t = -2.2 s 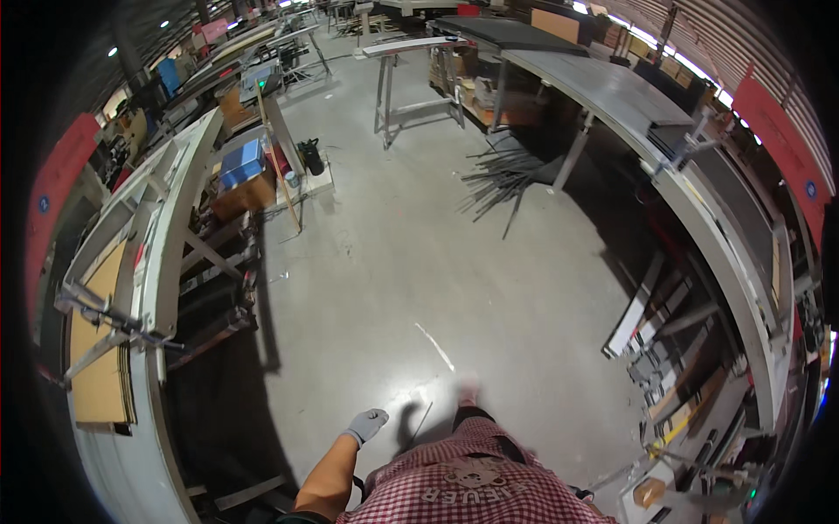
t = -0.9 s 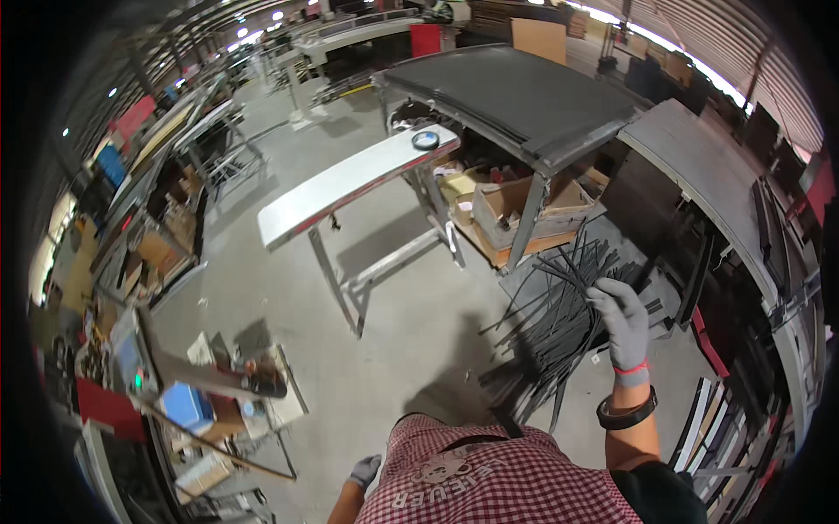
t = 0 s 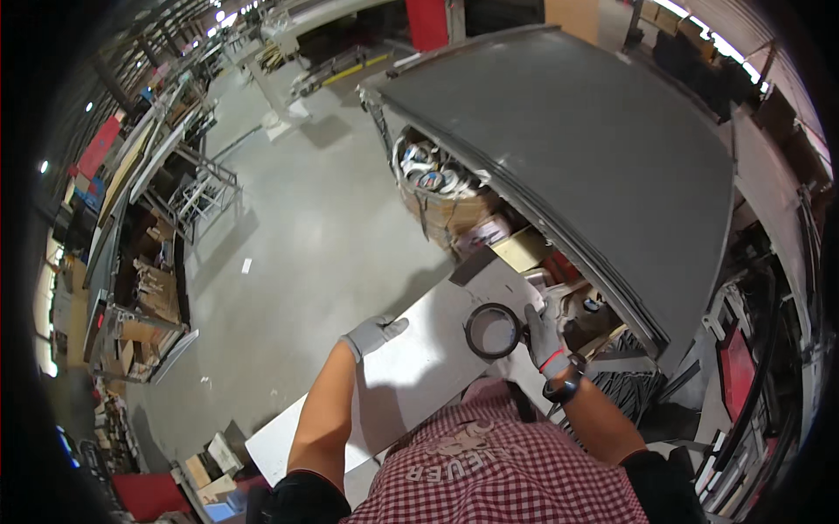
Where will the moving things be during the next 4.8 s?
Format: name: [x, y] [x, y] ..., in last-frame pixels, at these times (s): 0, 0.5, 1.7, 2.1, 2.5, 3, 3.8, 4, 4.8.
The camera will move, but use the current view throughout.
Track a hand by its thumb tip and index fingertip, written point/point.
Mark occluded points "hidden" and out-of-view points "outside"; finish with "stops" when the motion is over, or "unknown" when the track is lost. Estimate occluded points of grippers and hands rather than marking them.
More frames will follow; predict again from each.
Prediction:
white-topped metal trestle: [400, 371] [296, 328] [245, 242] [245, 242] [245, 242] [245, 242] [245, 242] [245, 242] hidden
black tape roll with blue core: [493, 330] [311, 236] hidden hidden hidden hidden hidden hidden hidden
long rusty metal bar: [465, 43] [465, 43] [455, 50] [415, 26] [402, 42] [648, 42] [778, 273] [762, 274] [747, 229]
left hand: [402, 322]/[397, 320] [270, 308]/[280, 308] [404, 86]/[405, 82] [379, 36]/[378, 33] [307, 68]/[319, 54] [456, 157]/[484, 126] [698, 321]/[715, 301] [699, 321]/[711, 295] [694, 319]/[708, 289]
right hand: [528, 307]/[533, 294] [347, 271]/[336, 252] [472, 112]/[477, 101] [459, 45]/[449, 54] [443, 27]/[431, 29] [627, 7]/[607, 4] [747, 377]/[759, 360] [739, 362]/[745, 346] [699, 315]/[714, 311]

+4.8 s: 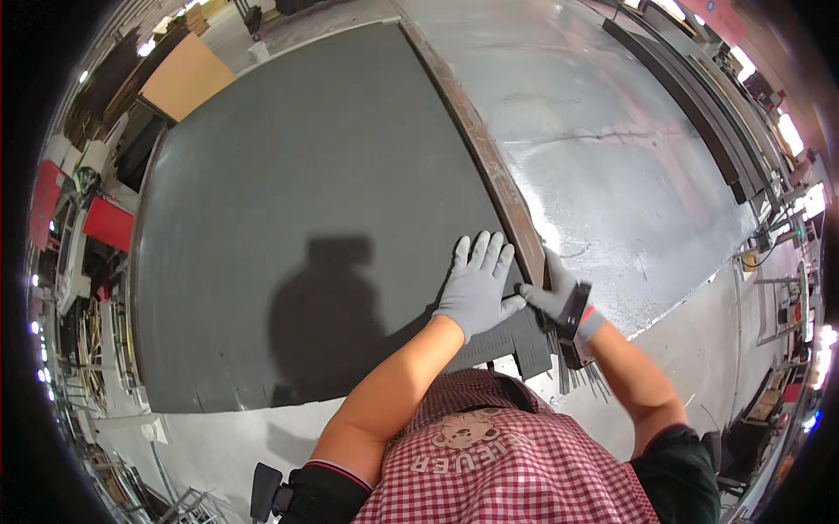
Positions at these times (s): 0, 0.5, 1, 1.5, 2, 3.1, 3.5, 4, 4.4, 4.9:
long rusty metal bar: [488, 157] [479, 144] [506, 165] [515, 176] stops
long knife with black handle: hidden hidden hidden hidden hidden [516, 390] [578, 431] [588, 411] [573, 407] [561, 409]
left hand: [523, 298]/[508, 247] [510, 302]/[495, 250] [528, 317]/[515, 265] [534, 336]/[534, 289] [537, 337]/[539, 293] [508, 361]/[522, 346] [515, 364]/[526, 343] stops
right hand: [523, 289]/[537, 243] [508, 272]/[511, 228] [520, 246]/[525, 208] [576, 385]/[550, 374] [548, 367]/[534, 380] [518, 391]/[513, 380] [555, 473]/[551, 466] [563, 456]/[563, 448] [570, 451]/[569, 438] [565, 453]/[579, 423]

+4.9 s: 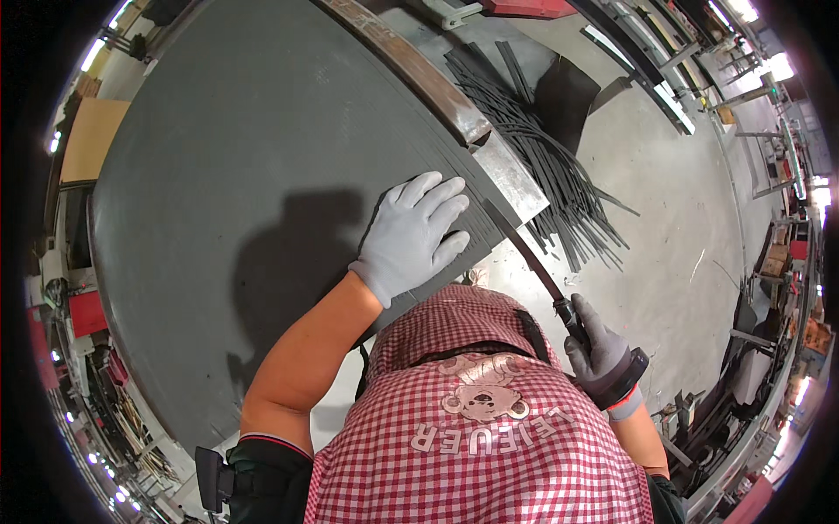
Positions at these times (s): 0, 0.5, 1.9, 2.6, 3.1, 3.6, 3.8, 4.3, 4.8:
long knife with black handle: [548, 286] [466, 184] [513, 241] [478, 239] [545, 304] [545, 270] [382, 236] [356, 260] [356, 260]
bunch of long dark foam strips: hidden hidden hidden hidden hidden [477, 186] [477, 186] [483, 193] [511, 252]
right hand: [572, 342]/[576, 299] [506, 251]/[501, 201] [538, 312]/[544, 270] [505, 274]/[506, 258] [560, 346]/[558, 325] [563, 339]/[565, 299] [531, 302]/[523, 223] [528, 273]/[520, 249] [605, 400]/[608, 395]

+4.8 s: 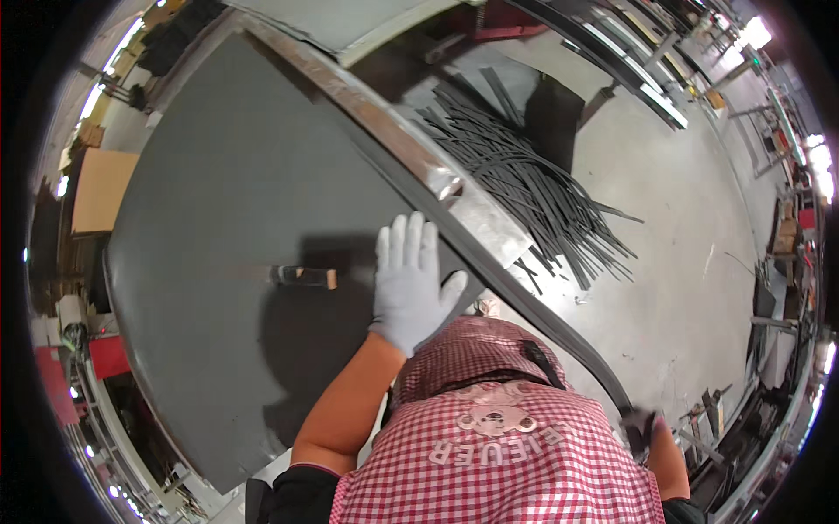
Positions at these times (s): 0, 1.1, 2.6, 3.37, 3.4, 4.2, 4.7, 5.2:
plastic-wrapped trestle: hidden hidden [791, 128] [791, 128] [791, 128] [791, 128] [790, 124] [769, 115]
left hand: [460, 276]/[427, 224] [439, 271]/[423, 234] [795, 274]/[800, 288] [771, 156]/[766, 153] [775, 156]/[770, 153] [769, 92]/[762, 88] [777, 106]/[774, 103] [748, 71]/[747, 71]
right hand: [620, 428]/[624, 422] [432, 223]/[434, 184] [772, 261]/[764, 263] [793, 202]/[789, 205] [794, 201]/[791, 205] [794, 137]/[793, 138] [793, 121]/[793, 121] [778, 115]/[778, 119]

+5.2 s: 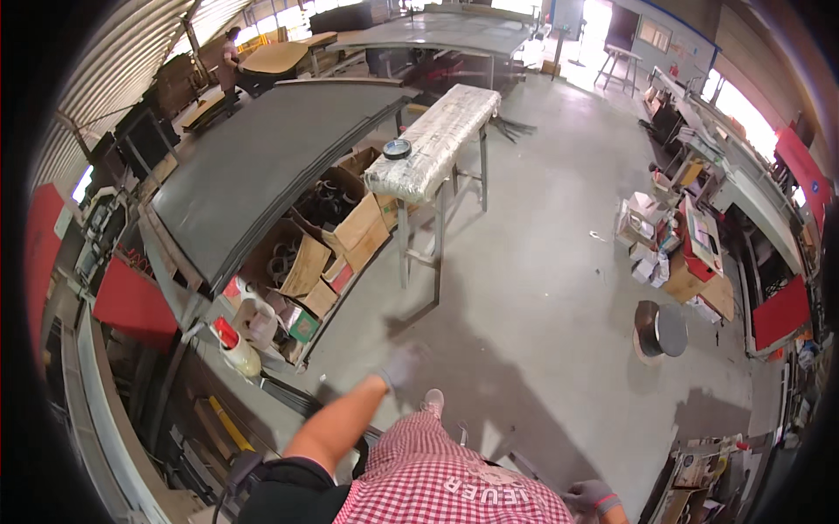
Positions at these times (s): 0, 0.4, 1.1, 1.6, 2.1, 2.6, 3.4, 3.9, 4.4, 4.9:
plastic-wrapped trestle: [439, 135] [439, 135] [449, 120] [533, 161] [507, 114] [486, 90] stops
black tape roll with blue and white core: [397, 149] [397, 149] [413, 159] [296, 133] [292, 142] stops
left hand: [424, 365]/[430, 355] [380, 184]/[367, 167] [416, 182]/[408, 172] [301, 148]/[294, 144] [361, 106]/[359, 102] [385, 102]/[385, 95] stops
right hand: [561, 502]/[571, 493] [532, 315]/[534, 308] [466, 185]/[451, 199] [599, 185]/[593, 201] [500, 116]/[500, 112] [406, 99]/[401, 110] [403, 102]/[396, 109] stops

